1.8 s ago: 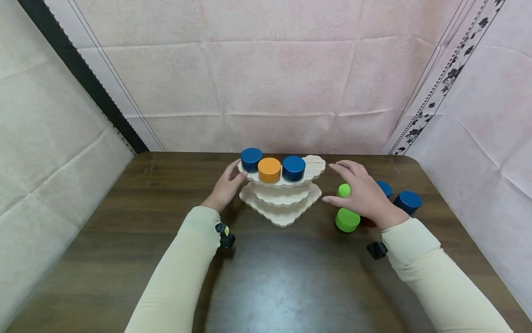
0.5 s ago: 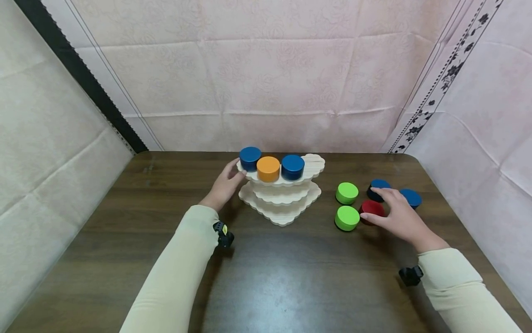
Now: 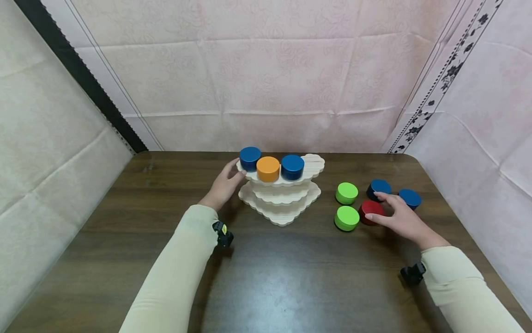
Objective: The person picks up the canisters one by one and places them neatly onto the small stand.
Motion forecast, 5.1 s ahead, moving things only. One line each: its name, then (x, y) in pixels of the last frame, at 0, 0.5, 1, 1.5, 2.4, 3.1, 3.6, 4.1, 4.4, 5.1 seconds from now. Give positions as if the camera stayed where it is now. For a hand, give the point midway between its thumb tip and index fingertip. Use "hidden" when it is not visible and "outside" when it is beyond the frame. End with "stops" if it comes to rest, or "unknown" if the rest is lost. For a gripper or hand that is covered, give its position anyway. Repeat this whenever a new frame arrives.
red canister: (371, 212) (371, 212) (371, 210) (372, 210) (374, 199) (349, 174) (335, 165) (325, 161) (320, 158) (314, 157)
right hand: (369, 203) (368, 206) (365, 207) (364, 210) (366, 198) (341, 173) (328, 165) (319, 160) (312, 159) (307, 157)

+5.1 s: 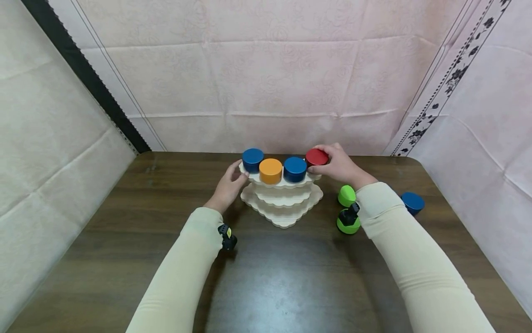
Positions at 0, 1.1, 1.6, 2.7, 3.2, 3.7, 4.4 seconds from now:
right hand: (310, 159) (319, 167) (330, 174) (344, 204) (346, 209) (343, 214) (344, 218)

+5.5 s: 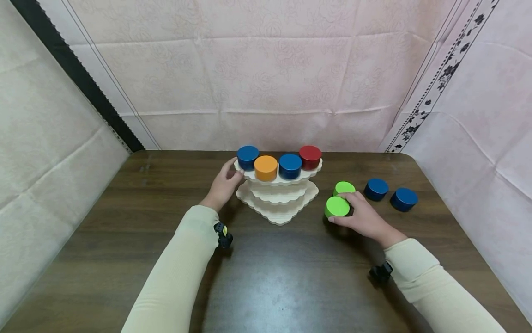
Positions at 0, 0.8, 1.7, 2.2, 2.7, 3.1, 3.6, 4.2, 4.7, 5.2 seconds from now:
green canister: (337, 208) (326, 195) (314, 187) (313, 186) (311, 185) (309, 185) (305, 183) stops
right hand: (331, 208) (320, 195) (310, 189) (308, 186) (307, 185) (307, 184) (306, 183) (304, 183) (304, 183) (315, 185)

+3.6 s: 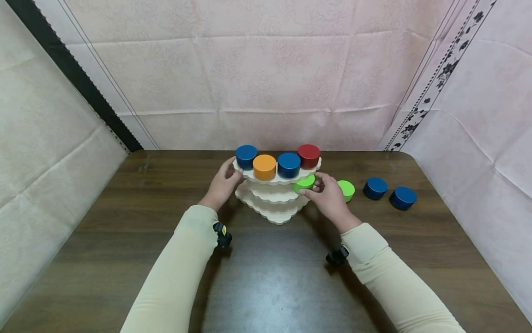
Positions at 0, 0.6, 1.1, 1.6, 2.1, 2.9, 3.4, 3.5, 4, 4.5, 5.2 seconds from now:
right hand: (305, 183) (303, 183) (303, 182) (314, 184) (327, 183) (336, 185) (340, 186) (340, 187) (341, 190) (340, 191) (335, 193)

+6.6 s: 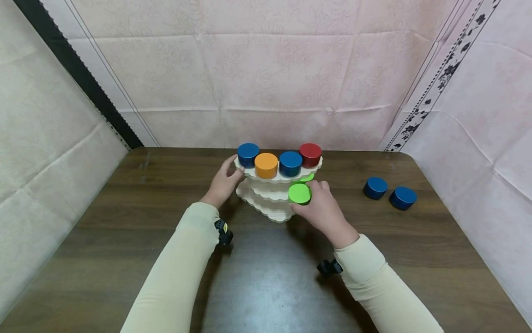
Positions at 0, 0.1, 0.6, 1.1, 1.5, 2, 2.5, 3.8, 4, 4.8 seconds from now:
green canister: (299, 194) (298, 194) (292, 194) (288, 193) (286, 192) (282, 191) (276, 188) stops
right hand: (297, 197) (295, 197) (290, 197) (285, 193) (284, 194) (280, 193) (275, 193) (306, 192) (317, 189) (356, 180)

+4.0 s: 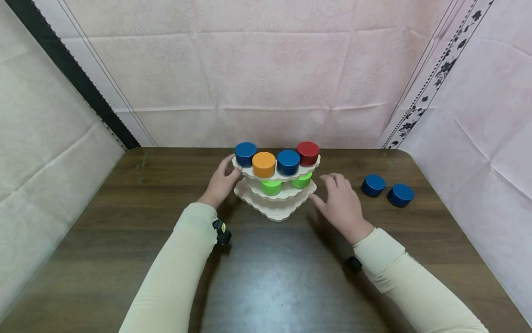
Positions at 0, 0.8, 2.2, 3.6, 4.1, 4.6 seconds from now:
blue canister: (401, 194) (401, 194) (401, 194) (406, 190) (393, 186) (367, 187)
right hand: (315, 188) (355, 178) (396, 185) (402, 188) (388, 183) (362, 184)

